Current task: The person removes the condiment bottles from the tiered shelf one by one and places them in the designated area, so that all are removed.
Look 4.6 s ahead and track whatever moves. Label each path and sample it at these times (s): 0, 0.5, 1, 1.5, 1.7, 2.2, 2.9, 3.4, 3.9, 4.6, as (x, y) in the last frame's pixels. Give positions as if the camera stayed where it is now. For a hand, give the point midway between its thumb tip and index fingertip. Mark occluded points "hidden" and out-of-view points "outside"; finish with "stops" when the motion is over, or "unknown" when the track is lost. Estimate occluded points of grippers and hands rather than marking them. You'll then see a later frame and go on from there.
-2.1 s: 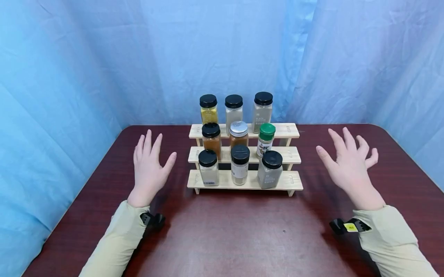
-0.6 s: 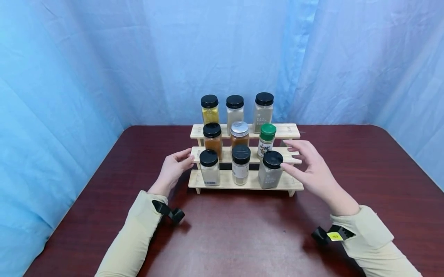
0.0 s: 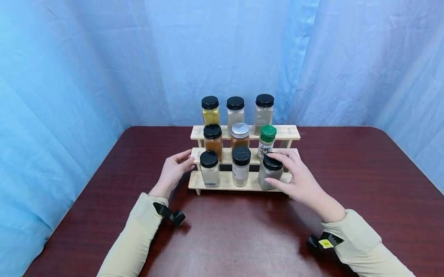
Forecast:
square black-capped jar of gray spice: (271, 172) (271, 172) (271, 172) (273, 172) (281, 167) (318, 142) (316, 139) (309, 141) stops
right hand: (270, 166) (270, 167) (268, 166) (272, 166) (281, 160) (321, 135) (316, 132) (309, 134) stops

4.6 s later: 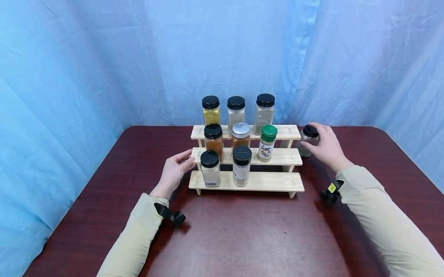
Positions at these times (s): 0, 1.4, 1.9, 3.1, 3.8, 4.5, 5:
right hand: (308, 133) (314, 125) (288, 141) (245, 162) (242, 162) (242, 162) (252, 164)

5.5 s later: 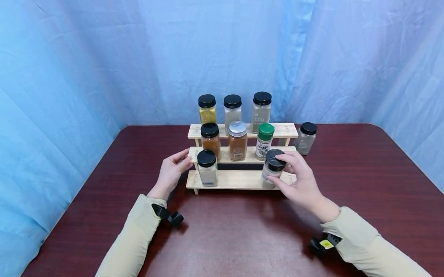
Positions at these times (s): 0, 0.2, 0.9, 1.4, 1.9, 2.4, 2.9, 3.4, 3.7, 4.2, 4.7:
round black-capped shaker with white label: (273, 169) (284, 168) (311, 161) (322, 151) (326, 144) (326, 139) stops
right hand: (274, 166) (286, 163) (317, 157) (326, 149) (330, 139) (332, 133) (332, 131) (331, 130) (334, 129) (343, 124) (321, 133)

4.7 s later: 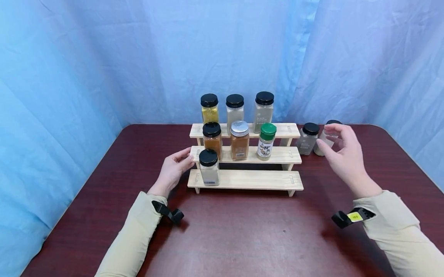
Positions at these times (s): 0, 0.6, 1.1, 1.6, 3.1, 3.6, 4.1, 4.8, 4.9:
square black-capped jar of cream powder with barcode: (209, 167) (209, 167) (209, 167) (209, 167) (208, 167) (209, 168) (212, 171) (231, 172) (234, 173)
right hand: (323, 134) (283, 148) (242, 159) (223, 162) (211, 165) (212, 165) (216, 168) (234, 170) (237, 170)

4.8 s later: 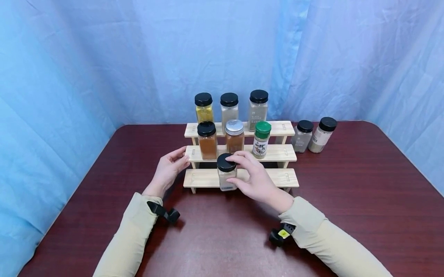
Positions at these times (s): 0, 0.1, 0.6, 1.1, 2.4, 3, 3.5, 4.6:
square black-capped jar of cream powder with barcode: (227, 172) (230, 172) (246, 173) (280, 165) (343, 149) (342, 143) (341, 138) (342, 138)
right hand: (230, 169) (233, 169) (249, 171) (284, 163) (349, 142) (350, 136) (350, 133) (356, 128)

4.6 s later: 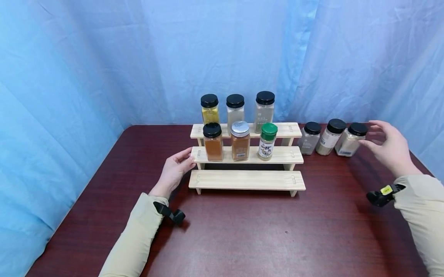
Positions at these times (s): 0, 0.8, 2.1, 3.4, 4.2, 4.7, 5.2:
green-capped spice bottle: (267, 142) (267, 142) (267, 142) (267, 141) (267, 141) (268, 140) (281, 138)
right hand: (366, 130) (377, 126) (288, 137) (268, 139) (269, 138) (271, 136) (284, 133)

